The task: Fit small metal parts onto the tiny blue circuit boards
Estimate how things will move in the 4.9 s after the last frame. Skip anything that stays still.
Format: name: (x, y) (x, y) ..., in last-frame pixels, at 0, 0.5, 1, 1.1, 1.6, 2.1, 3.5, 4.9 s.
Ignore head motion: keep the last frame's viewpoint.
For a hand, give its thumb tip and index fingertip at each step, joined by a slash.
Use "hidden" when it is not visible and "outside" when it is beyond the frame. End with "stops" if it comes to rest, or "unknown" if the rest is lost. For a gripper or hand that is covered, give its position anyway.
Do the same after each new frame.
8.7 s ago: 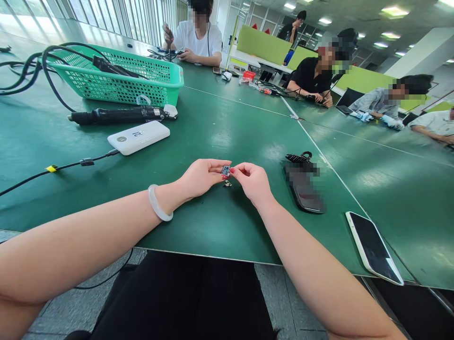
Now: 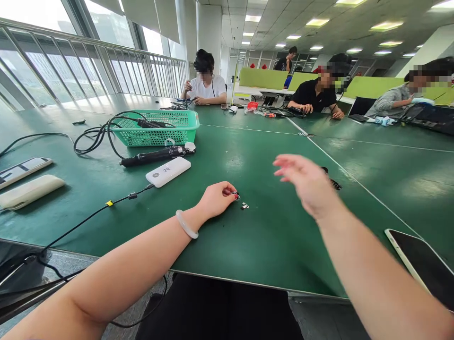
tiny blue circuit board: (235, 194) (237, 193) (236, 194) (235, 194) (236, 196) (238, 197) hidden (244, 203)
left hand: (237, 197)/(236, 195) (237, 191)/(240, 188) (236, 193)/(239, 188) (236, 193)/(238, 188) (235, 197)/(240, 190) (239, 196)/(242, 191) (244, 197)/(243, 192) (248, 202)/(251, 201)
right hand: (278, 169)/(274, 163) (247, 197)/(239, 190) (247, 200)/(242, 206) (248, 199)/(241, 203) (246, 202)/(245, 207) (251, 195)/(247, 199) (243, 196)/(238, 193) (249, 195)/(245, 202)

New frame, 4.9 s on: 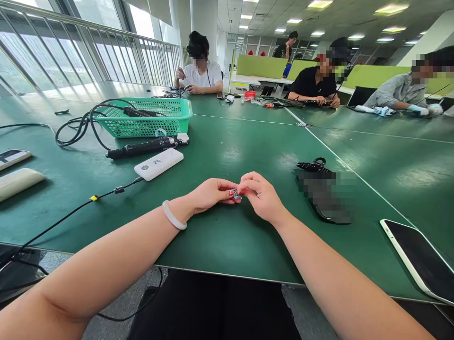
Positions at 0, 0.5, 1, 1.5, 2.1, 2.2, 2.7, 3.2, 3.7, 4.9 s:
tiny blue circuit board: (236, 195) (232, 186) (232, 189) (232, 189) (231, 187) (232, 188) stops
left hand: (241, 194)/(244, 194) (233, 189)/(232, 182) (234, 196)/(230, 188) (237, 195)/(232, 189) (236, 193)/(230, 185) (236, 195)/(232, 187) (236, 196)/(232, 188) (235, 201)/(233, 191) stops

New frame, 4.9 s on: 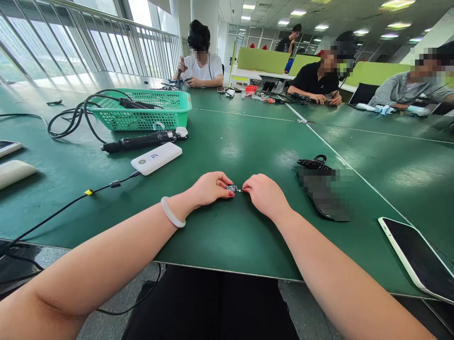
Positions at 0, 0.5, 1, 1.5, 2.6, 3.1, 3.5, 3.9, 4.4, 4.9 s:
tiny blue circuit board: (232, 188) (231, 189) (230, 188) (231, 183) (230, 182) (189, 176) (172, 180) (153, 185) hidden hidden
small metal bracket: (240, 191) (234, 189) (233, 186) (232, 183) (231, 183) hidden hidden hidden hidden hidden
left hand: (233, 196)/(232, 187) (232, 197)/(232, 188) (233, 196)/(232, 187) (235, 187)/(234, 180) (232, 182)/(237, 178) (190, 179)/(191, 175) (142, 190)/(156, 182) (151, 187)/(155, 183) (154, 185)/(156, 181) unknown
right hand: (246, 187)/(243, 193) (241, 186)/(236, 191) (239, 185)/(234, 189) (238, 183)/(232, 184) (233, 186)/(233, 185) (243, 182)/(246, 174) (244, 181)/(245, 176) (248, 180)/(244, 178) (247, 181)/(242, 180) (246, 182)/(240, 181)

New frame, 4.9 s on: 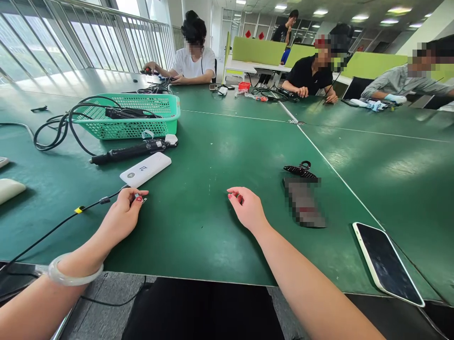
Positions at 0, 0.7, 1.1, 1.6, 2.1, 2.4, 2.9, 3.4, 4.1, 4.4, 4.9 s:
tiny blue circuit board: hidden (211, 192) (189, 185) (211, 187) (209, 185) (214, 189) stops
small metal bracket: hidden hidden (199, 193) (221, 198) (223, 200) stops
right hand: (231, 195)/(227, 194) (231, 195)/(227, 194) (231, 196)/(227, 195) (228, 197)/(224, 194) (218, 197)/(213, 200) (221, 191)/(220, 190) stops

